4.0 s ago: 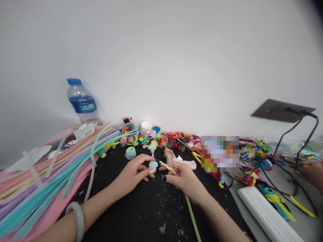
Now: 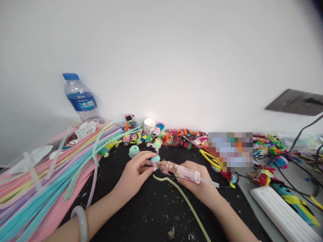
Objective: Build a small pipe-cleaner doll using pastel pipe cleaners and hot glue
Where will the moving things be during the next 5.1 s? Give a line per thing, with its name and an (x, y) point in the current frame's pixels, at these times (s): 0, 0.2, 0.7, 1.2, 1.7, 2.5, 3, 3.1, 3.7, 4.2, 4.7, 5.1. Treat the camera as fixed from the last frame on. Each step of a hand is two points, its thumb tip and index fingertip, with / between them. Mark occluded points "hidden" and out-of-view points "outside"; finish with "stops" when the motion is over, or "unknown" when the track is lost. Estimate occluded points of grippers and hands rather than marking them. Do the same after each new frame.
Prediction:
pink hot glue gun: (182, 172) (182, 172) (183, 170) (184, 169) (185, 169) (185, 169) (185, 168) (185, 168) (185, 167) (185, 170) (184, 172) (186, 166)
right hand: (178, 176)/(180, 176) (178, 177)/(182, 177) (178, 176)/(182, 176) (178, 175)/(187, 179) (179, 175)/(188, 179) (180, 174)/(188, 179) (180, 173)/(187, 177) (180, 173)/(186, 176) (180, 172)/(186, 175) (179, 175)/(188, 180) (179, 176)/(187, 181) (181, 172)/(183, 174)

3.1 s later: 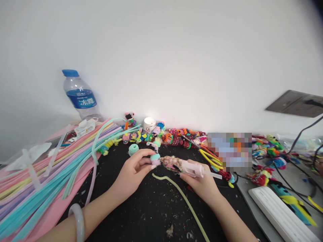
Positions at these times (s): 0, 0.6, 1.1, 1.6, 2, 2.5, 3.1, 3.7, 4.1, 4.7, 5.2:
right hand: (179, 172)/(185, 175) (180, 171)/(185, 174) (178, 174)/(187, 179) (178, 175)/(186, 180) (180, 171)/(182, 173) (179, 173)/(179, 173) (177, 174)/(179, 174) (178, 173)/(179, 174) (177, 174)/(182, 177) stops

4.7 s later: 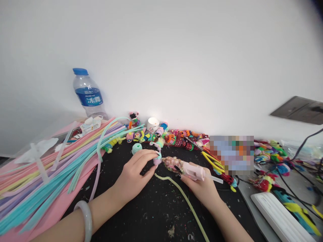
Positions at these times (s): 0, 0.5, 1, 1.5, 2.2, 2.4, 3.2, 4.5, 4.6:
mint and lilac pipe-cleaner doll body: (157, 160) (156, 160) (156, 158) (156, 156) (156, 154) (156, 155) (163, 161) (169, 171) (170, 171)
pale yellow-green pipe cleaner: (187, 200) (187, 200) (187, 200) (187, 200) (187, 200) (187, 200) (201, 204) (200, 209) (200, 209)
pink hot glue gun: (186, 169) (184, 171) (186, 173) (185, 162) (184, 163) (188, 164) stops
left hand: (153, 164)/(159, 158) (153, 164)/(157, 158) (152, 164)/(155, 156) (154, 161)/(152, 150) (154, 160)/(153, 148) (155, 159)/(153, 147) (161, 167)/(160, 152) (163, 175)/(168, 165) (164, 174)/(168, 164)
right hand: (181, 174)/(184, 177) (179, 176)/(184, 179) (182, 176)/(182, 175) (193, 168)/(190, 154) (196, 167)/(188, 155) (174, 180)/(172, 174) (178, 177)/(173, 173) (179, 173)/(182, 187) (179, 173)/(182, 187)

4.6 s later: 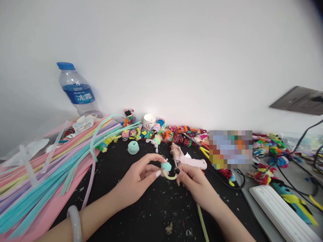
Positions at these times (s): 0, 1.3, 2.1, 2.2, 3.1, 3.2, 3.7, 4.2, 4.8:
mint and lilac pipe-cleaner doll body: (166, 168) (167, 175) (165, 174) (165, 175) (165, 175) (165, 173) (164, 172) (160, 165) (155, 163)
pale yellow-green pipe cleaner: (198, 205) (193, 205) (196, 206) (196, 206) (197, 208) (196, 208) (195, 207) (195, 207) (194, 199)
left hand: (160, 172)/(164, 161) (164, 175)/(168, 169) (163, 174)/(165, 165) (163, 174)/(165, 165) (162, 172)/(165, 166) (162, 171)/(165, 165) (161, 172)/(164, 163) (156, 171)/(162, 162) (152, 167)/(159, 157)
right hand: (176, 170)/(179, 184) (175, 169)/(175, 176) (172, 175)/(176, 178) (172, 175)/(176, 179) (170, 175)/(175, 181) (171, 173)/(174, 178) (172, 173)/(175, 178) (174, 173)/(174, 178) (177, 166)/(178, 171)

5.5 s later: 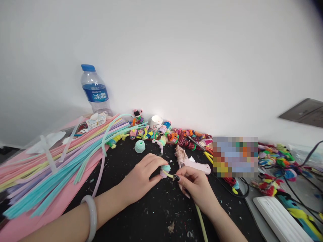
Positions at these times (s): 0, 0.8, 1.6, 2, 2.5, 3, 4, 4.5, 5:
pale yellow-green pipe cleaner: (197, 206) (198, 211) (199, 210) (199, 211) (199, 210) (199, 212) (195, 214) (196, 215) (195, 210)
left hand: (162, 172)/(169, 167) (164, 177)/(167, 168) (167, 174)/(167, 161) (165, 176)/(167, 162) (164, 173)/(167, 162) (167, 170)/(168, 162) (167, 170)/(166, 162) (166, 168)/(170, 164) (167, 167)/(171, 163)

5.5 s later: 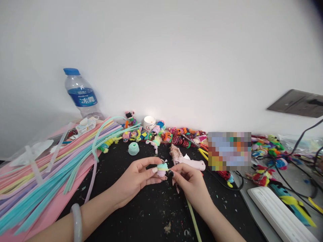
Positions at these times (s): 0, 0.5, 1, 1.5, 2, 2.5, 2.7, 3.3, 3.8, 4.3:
mint and lilac pipe-cleaner doll body: (162, 169) (160, 168) (162, 174) (162, 177) (161, 173) (161, 172) (162, 172) (160, 169) (161, 173) (162, 171)
left hand: (158, 169)/(162, 162) (158, 168)/(160, 160) (158, 173)/(161, 165) (159, 175)/(162, 165) (162, 176)/(163, 165) (162, 179)/(163, 166) (163, 178)/(165, 167) (160, 172)/(161, 163) stops
right hand: (171, 171)/(169, 174) (170, 173)/(168, 179) (169, 175)/(170, 183) (168, 179)/(172, 184) (167, 177)/(171, 182) (165, 178)/(170, 184) (165, 178)/(170, 183) (166, 175)/(167, 181) (167, 177)/(169, 183) (166, 175)/(170, 182)

